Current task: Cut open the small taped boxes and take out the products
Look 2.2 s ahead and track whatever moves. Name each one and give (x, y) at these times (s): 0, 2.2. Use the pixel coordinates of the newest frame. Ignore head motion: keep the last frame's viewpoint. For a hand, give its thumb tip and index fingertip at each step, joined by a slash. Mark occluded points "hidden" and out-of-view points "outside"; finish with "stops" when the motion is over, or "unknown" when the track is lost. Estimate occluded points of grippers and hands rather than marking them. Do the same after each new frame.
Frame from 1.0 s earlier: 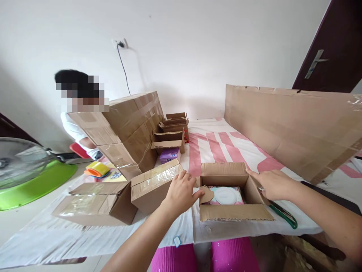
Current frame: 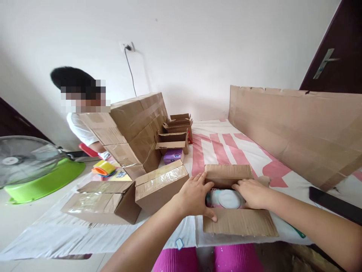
small cardboard box (wipes): (233, 201) (220, 177)
pink wet wipes pack: (226, 199) (226, 169)
left hand: (219, 221)/(214, 187) (199, 156)/(197, 153)
right hand: (242, 205)/(234, 192) (234, 173)/(231, 164)

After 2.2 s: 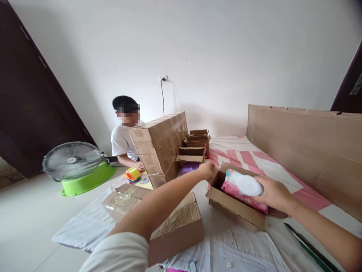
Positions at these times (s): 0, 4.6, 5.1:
small cardboard box (wipes): (238, 198) (189, 165) (189, 165)
pink wet wipes pack: (244, 189) (194, 189) (197, 190)
empty open cardboard box: (191, 153) (191, 153) (193, 145)
left hand: (217, 172)/(214, 169) (184, 196)/(188, 178) (185, 198)/(188, 178)
right hand: (253, 195)/(251, 184) (206, 173)/(209, 175) (201, 154)/(202, 152)

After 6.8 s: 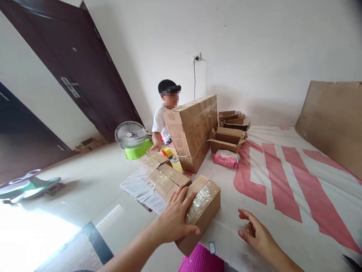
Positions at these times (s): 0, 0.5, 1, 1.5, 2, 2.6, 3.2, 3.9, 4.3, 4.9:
small cardboard box (meal pouch): (198, 210) (250, 225) (264, 227) (264, 226) (262, 225) (263, 224) (261, 226) (263, 228) (266, 235) (287, 248)
white Super Meal pouch: hidden hidden hidden hidden hidden hidden (257, 220) (257, 220) (257, 220) (263, 227)
green utility knife: hidden outside outside (258, 208) (258, 211) (356, 245) outside stops
left hand: (200, 232)/(194, 193) (244, 261)/(253, 204) (255, 248)/(266, 241) (250, 246)/(261, 238) (249, 245)/(260, 238) (242, 227)/(246, 216) outside/(252, 264) (238, 230)/(233, 213) (236, 246)/(238, 234) (224, 243)/(221, 222)
right hand: (239, 229)/(238, 212) (298, 240)/(298, 229) outside (283, 220)/(263, 205) (267, 217)/(251, 211) outside/(343, 226) (350, 252)/(340, 239) (301, 228)/(291, 216) (301, 235)/(284, 214) (290, 230)/(303, 233)

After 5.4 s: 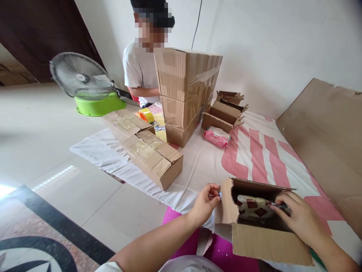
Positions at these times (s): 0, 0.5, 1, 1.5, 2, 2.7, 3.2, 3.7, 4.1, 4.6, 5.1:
small cardboard box (meal pouch): (260, 218) (259, 219) (258, 217) (264, 221) (234, 177) (228, 144) stops
white Super Meal pouch: (256, 208) (258, 211) (258, 212) (270, 215) (336, 250) (272, 237) (317, 207) (287, 182) (208, 163) (207, 151) (209, 140)
left hand: (222, 197)/(219, 189) (201, 205)/(203, 206) (183, 207)/(187, 200) (218, 229)/(231, 217) (192, 179)/(203, 172) (240, 213)/(236, 194) (291, 208)/(284, 180) (261, 183)/(265, 165) (201, 169)/(195, 157) (209, 164)/(208, 158) (215, 149)/(211, 144)
right hand: (272, 205)/(277, 205) (273, 205)/(276, 204) (272, 205)/(277, 207) (282, 208)/(278, 211) (361, 247)/(339, 242) (283, 229)/(280, 222) (326, 202)/(313, 201) (298, 180)/(285, 175) (238, 186)/(235, 182) (234, 190)/(231, 191) (233, 189)/(231, 192)

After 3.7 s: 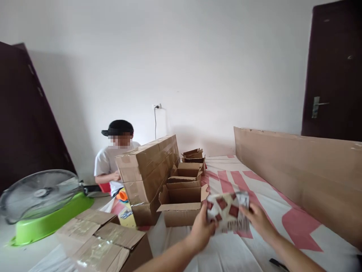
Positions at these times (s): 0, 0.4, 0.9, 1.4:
white Super Meal pouch: (227, 212) (180, 230) (179, 217) (180, 202)
left hand: (217, 225)/(215, 204) (172, 242)/(165, 230) (185, 232)/(183, 224) (189, 210)/(184, 206)
right hand: (238, 204)/(237, 205) (213, 242)/(212, 239) (214, 252)/(213, 255) (212, 250)/(213, 256)

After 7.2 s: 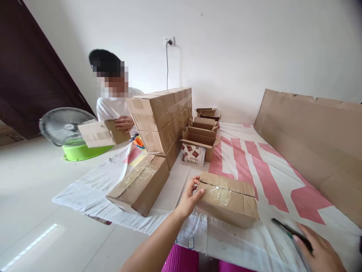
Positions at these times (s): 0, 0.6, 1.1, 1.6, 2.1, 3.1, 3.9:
small cardboard box (yellow product): (227, 198) (226, 198) (224, 198) (223, 201) (224, 200) (230, 211) (230, 205)
green utility knife: (291, 233) (290, 214) (237, 183) (247, 183) (241, 184) hidden (267, 228)
left hand: (204, 189)/(200, 187) (201, 189)/(202, 187) (200, 189)/(201, 187) (200, 189)/(201, 187) (200, 188)/(201, 186) (201, 222)/(209, 220) (197, 194)/(199, 182)
right hand: (298, 236)/(296, 227) (289, 219)/(287, 213) (240, 187)/(233, 176) (224, 185)/(211, 181) (219, 183)/(207, 179) unknown

